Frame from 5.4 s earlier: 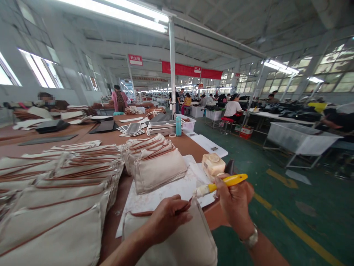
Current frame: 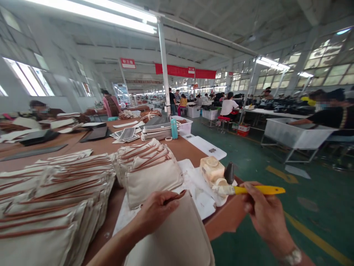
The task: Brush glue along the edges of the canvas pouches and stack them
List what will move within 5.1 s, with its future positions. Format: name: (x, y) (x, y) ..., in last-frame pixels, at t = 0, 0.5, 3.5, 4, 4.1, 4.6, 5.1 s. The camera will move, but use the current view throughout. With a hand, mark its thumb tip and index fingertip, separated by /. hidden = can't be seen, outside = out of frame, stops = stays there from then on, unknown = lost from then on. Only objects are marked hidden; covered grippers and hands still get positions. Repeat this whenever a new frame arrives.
yellow-handled glue brush: (249, 190) (240, 195) hidden hidden hidden (235, 226) (223, 205)
beige canvas pouch with brown trim: (174, 236) outside (154, 253) (159, 251) (160, 251) (167, 257) outside
left hand: (180, 201)/(182, 208) (186, 223)/(190, 231) (154, 215)/(153, 217) (159, 210)/(155, 213) (159, 210)/(156, 214) (165, 217)/(162, 219) (177, 226)/(180, 231)
right hand: (246, 186)/(243, 187) (232, 189)/(229, 194) unknown

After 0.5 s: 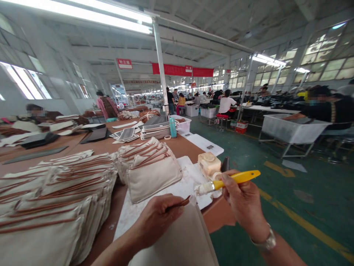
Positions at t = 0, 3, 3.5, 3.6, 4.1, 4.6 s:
yellow-handled glue brush: (228, 181) hidden hidden hidden (225, 210) (216, 192)
beige canvas pouch with brown trim: (177, 242) (156, 240) (161, 239) (161, 239) (167, 243) (174, 247)
left hand: (182, 207)/(186, 215) (155, 208)/(154, 209) (160, 203)/(156, 206) (160, 202)/(156, 206) (165, 209)/(163, 210) (175, 213)/(178, 218)

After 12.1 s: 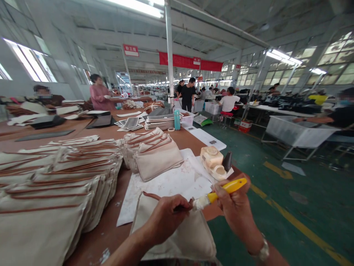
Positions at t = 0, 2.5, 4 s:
yellow-handled glue brush: (219, 194) (238, 192) (246, 187)
beige canvas pouch with brown trim: (177, 233) (167, 210) (167, 217)
left hand: (184, 215)/(188, 213) (173, 185)/(170, 186) (194, 214)/(183, 213)
right hand: (220, 183)/(218, 188) (237, 185)/(238, 191) (240, 178)/(235, 184)

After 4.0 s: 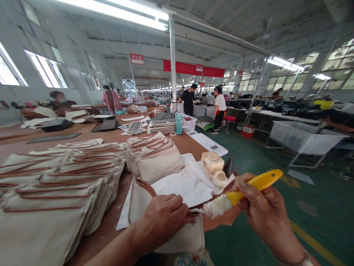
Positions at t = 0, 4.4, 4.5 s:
yellow-handled glue brush: (242, 194) (235, 179) (235, 180)
beige canvas pouch with brown trim: (166, 222) outside outside
beige canvas pouch with brown trim: (160, 163) (180, 193) (181, 194)
left hand: (192, 219)/(181, 218) (177, 178)/(177, 183) (178, 177)/(178, 183)
right hand: (236, 184)/(232, 191) (235, 176)/(235, 180) (235, 176)/(235, 181)

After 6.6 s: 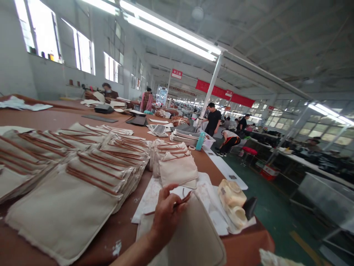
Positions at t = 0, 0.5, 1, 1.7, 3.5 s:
yellow-handled glue brush: hidden hidden (280, 237) (273, 224) (260, 234)
beige canvas pouch with brown trim: (188, 236) (174, 244) (192, 242) (172, 220) (174, 228)
left hand: (183, 201)/(181, 206) (177, 221)/(174, 223) (191, 221)/(193, 211) (221, 250)/(220, 244) (181, 196)/(177, 194)

